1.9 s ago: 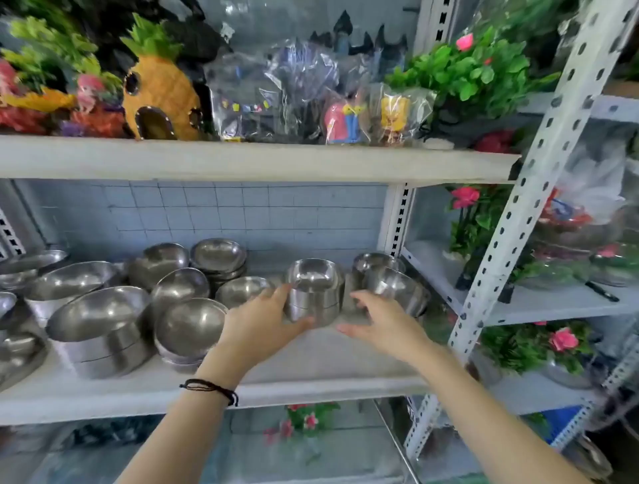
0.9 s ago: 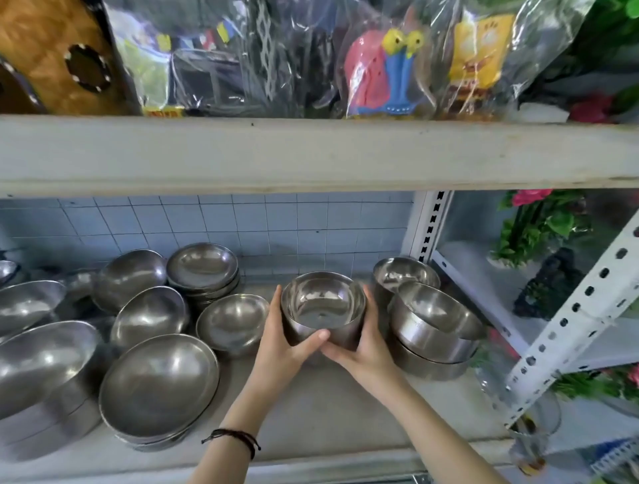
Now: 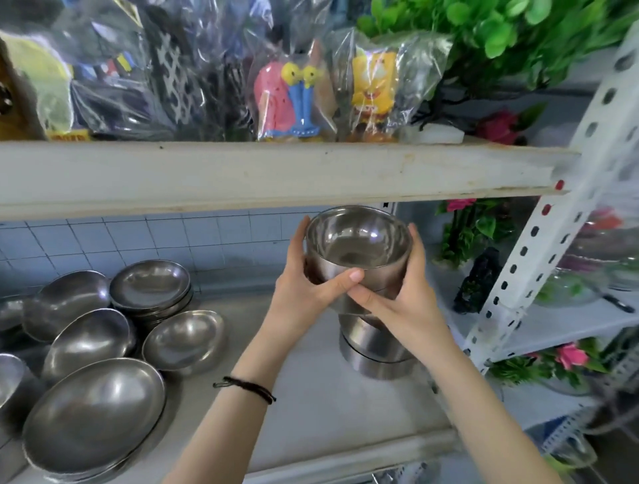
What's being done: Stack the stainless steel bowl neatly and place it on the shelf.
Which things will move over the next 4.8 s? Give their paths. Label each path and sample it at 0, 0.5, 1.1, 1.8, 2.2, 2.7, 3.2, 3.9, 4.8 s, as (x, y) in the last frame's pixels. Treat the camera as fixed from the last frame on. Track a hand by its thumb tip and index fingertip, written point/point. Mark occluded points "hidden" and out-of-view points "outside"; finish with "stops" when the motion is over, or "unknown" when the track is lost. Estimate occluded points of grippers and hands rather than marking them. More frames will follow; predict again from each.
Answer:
short stack of straight-sided steel bowls: (357, 254) (389, 270) (395, 282) (390, 288) (390, 289) (364, 247) (359, 217) (363, 232) (339, 232)
short stack of straight-sided steel bowls: (374, 347) (374, 347) (374, 347) (388, 350) (386, 343) (361, 298) (357, 256) (361, 274) (336, 281)
left hand: (366, 274)/(310, 215) (396, 291)/(343, 235) (391, 323)/(341, 251) (397, 353)/(344, 268) (393, 372)/(343, 278) (362, 326)/(316, 239) (360, 270)/(317, 201) (359, 287)/(327, 223) (257, 373)/(236, 339)
right hand: (349, 288)/(398, 224) (378, 305)/(434, 240) (410, 302)/(443, 260) (410, 312)/(429, 273) (385, 346)/(428, 288) (352, 312)/(398, 245) (351, 255)/(394, 207) (355, 277)/(390, 228) (323, 343)/(344, 318)

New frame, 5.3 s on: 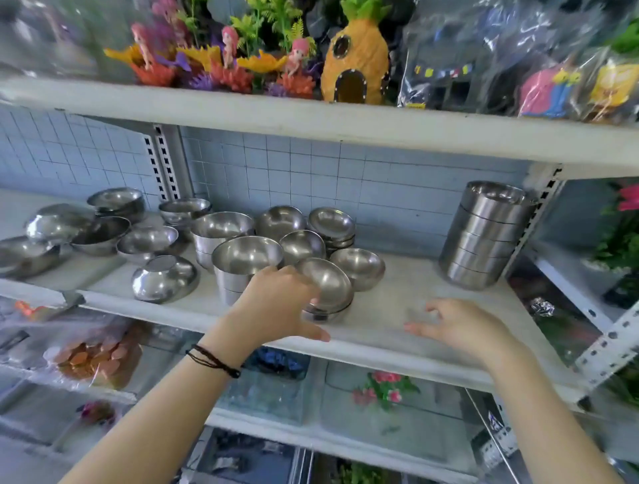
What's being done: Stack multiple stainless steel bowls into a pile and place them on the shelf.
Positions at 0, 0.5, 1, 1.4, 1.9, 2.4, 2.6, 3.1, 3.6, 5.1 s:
stack of shallow steel bowls: (326, 288) (326, 288) (320, 286) (326, 281) (369, 245) (363, 243) (361, 244) (364, 246) (370, 219) (331, 190)
shallow round steel bowl: (357, 268) (357, 268) (357, 268) (357, 268) (357, 268) (358, 271) (355, 273) (362, 277) (367, 252) (333, 220)
left hand: (331, 334)/(315, 298) (304, 313)/(284, 263) (325, 323)/(285, 262) (326, 319)/(293, 259) (376, 271)/(342, 226) (373, 272)/(336, 228) (366, 275)/(328, 231) (371, 279)/(331, 235) (379, 259)/(340, 211) (323, 227)/(308, 191)
right hand: (397, 324)/(420, 304) (325, 299)/(342, 269) (318, 303)/(349, 261) (316, 310)/(354, 261) (362, 270)/(398, 230) (359, 269)/(388, 233) (357, 272)/(385, 234) (359, 283)/(377, 242) (365, 261)/(397, 214) (327, 224)/(354, 194)

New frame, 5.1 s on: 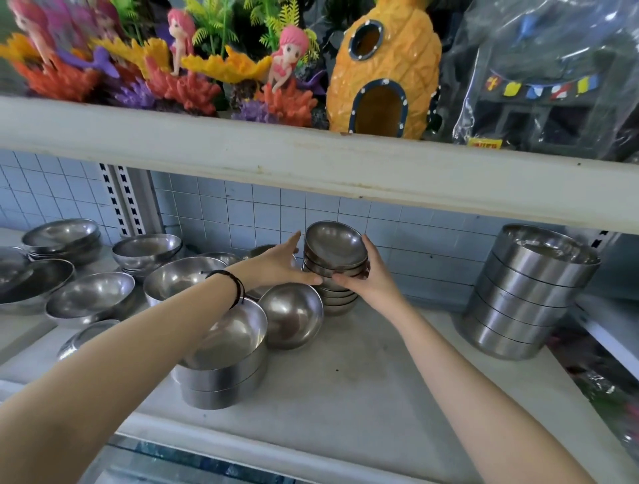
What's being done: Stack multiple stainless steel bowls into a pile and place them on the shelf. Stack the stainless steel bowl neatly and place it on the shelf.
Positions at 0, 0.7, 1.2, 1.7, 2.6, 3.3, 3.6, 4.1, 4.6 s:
stack of shallow steel bowls: (335, 247) (336, 260) stops
shallow round steel bowl: (291, 315) (293, 312) (296, 304) (312, 294) (338, 234) stops
left hand: (321, 281)/(303, 231) (286, 304)/(277, 291) (282, 311)/(301, 279) (286, 319)/(320, 272) (321, 239)/(318, 211) (323, 255)/(308, 215) (291, 281)/(289, 246) (178, 370)/(189, 302) (145, 410)/(151, 320)
right hand: (326, 278)/(359, 236) (306, 315)/(314, 304) (292, 333)/(321, 284) (318, 334)/(335, 280) (344, 249)/(364, 221) (351, 252)/(381, 226) (365, 270)/(383, 249) (301, 374)/(329, 324) (168, 405)/(248, 306)

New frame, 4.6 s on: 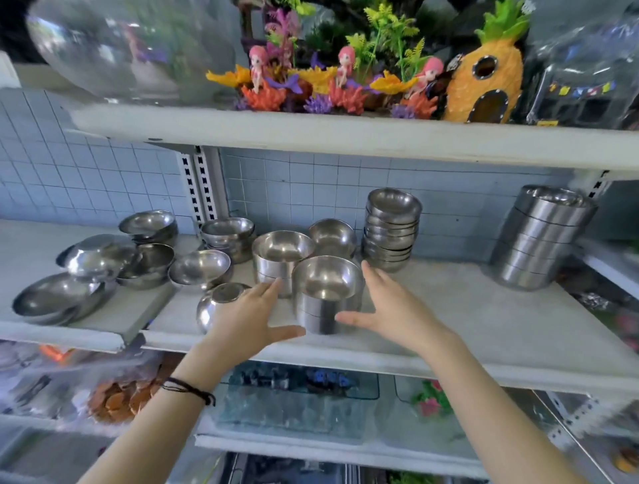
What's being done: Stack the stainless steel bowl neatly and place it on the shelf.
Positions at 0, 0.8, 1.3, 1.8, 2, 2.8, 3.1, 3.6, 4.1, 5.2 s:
stack of large straight-sided steel bowls: (327, 293) (329, 291) (327, 259) (280, 209) (274, 220) (282, 227) (283, 229) (286, 231) (287, 230) (333, 199)
stack of large straight-sided steel bowls: (282, 259) (282, 259) (282, 259) (282, 259) (282, 259) (282, 277) (283, 279) (286, 281) (287, 280) (330, 240)
left hand: (306, 327)/(283, 272) (330, 313)/(292, 270) (323, 283)/(286, 234) (275, 223)/(249, 184) (270, 231)/(244, 201) (272, 275)/(245, 213) (280, 276)/(249, 214) (283, 278)/(250, 216) (288, 275)/(253, 216) (329, 239)/(305, 184)
right hand: (332, 316)/(360, 253) (327, 315)/(358, 261) (327, 288)/(357, 228) (276, 225)/(310, 183) (269, 234)/(304, 194) (275, 275)/(314, 218) (279, 278)/(313, 222) (291, 280)/(319, 228) (302, 281)/(322, 228) (335, 241)/(361, 192)

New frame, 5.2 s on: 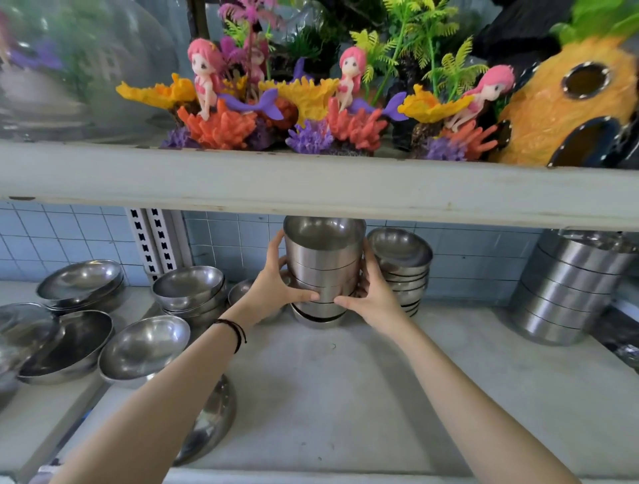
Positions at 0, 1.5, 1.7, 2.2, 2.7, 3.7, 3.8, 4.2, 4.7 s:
stack of large straight-sided steel bowls: (324, 248) (328, 257) (334, 257) stops
stack of large straight-sided steel bowls: (323, 297) (329, 317) (329, 313) (333, 309) stops
deep steel bowl: (318, 318) (327, 346) (324, 342) (329, 340) (324, 337) stops
round steel bowl with flat base: (208, 421) (208, 421) (208, 421) (208, 421) (208, 421) (186, 410) (192, 408) (195, 406) (170, 368)
left hand: (322, 301)/(288, 229) (332, 309)/(298, 252) (329, 311)/(304, 250) (318, 318)/(285, 270) (211, 412)/(202, 355) (165, 459)/(155, 365) (171, 458)/(159, 368) (171, 456)/(162, 378) (118, 405)/(136, 339)
right hand: (330, 301)/(360, 238) (341, 309)/(366, 259) (337, 310)/(369, 260) (347, 313)/(368, 270) (304, 408)/(317, 352) (167, 436)/(201, 357) (178, 441)/(201, 364) (186, 440)/(205, 369) (175, 365)/(192, 322)

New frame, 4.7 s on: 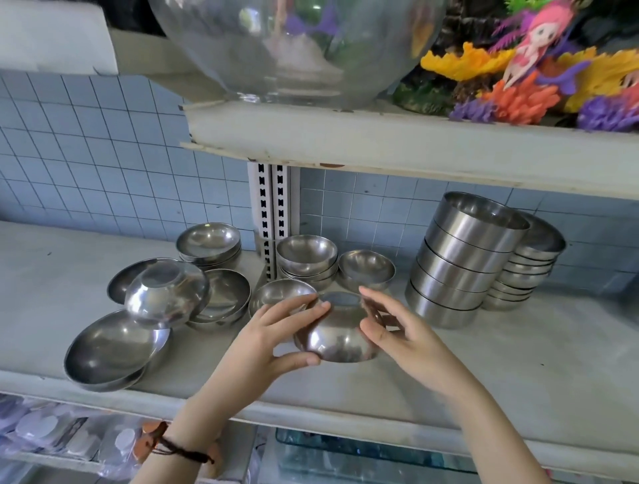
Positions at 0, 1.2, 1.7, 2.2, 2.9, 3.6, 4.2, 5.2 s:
round steel bowl with flat base: (337, 327) (301, 291) (288, 302) (289, 303) (317, 267) (311, 234) (309, 239) (311, 245)
shallow round steel bowl: (281, 295) (281, 295) (281, 295) (287, 335) (315, 297) (310, 257) (308, 262) (309, 270)
stack of small round steel bowls: (307, 259) (307, 259) (307, 259) (307, 259) (307, 259) (307, 259) (307, 277) (309, 286)
left hand: (324, 355)/(327, 299) (286, 334)/(272, 259) (281, 340)/(263, 273) (280, 340)/(265, 263) (311, 312)/(289, 230) (307, 261)/(290, 206) (306, 277)/(283, 218) (306, 287)/(289, 234)
right hand: (363, 325)/(357, 288) (304, 331)/(321, 257) (295, 334)/(310, 274) (296, 349)/(316, 278) (321, 311)/(345, 242) (319, 265)/(335, 216) (317, 278)/(339, 219) (313, 292)/(346, 227)

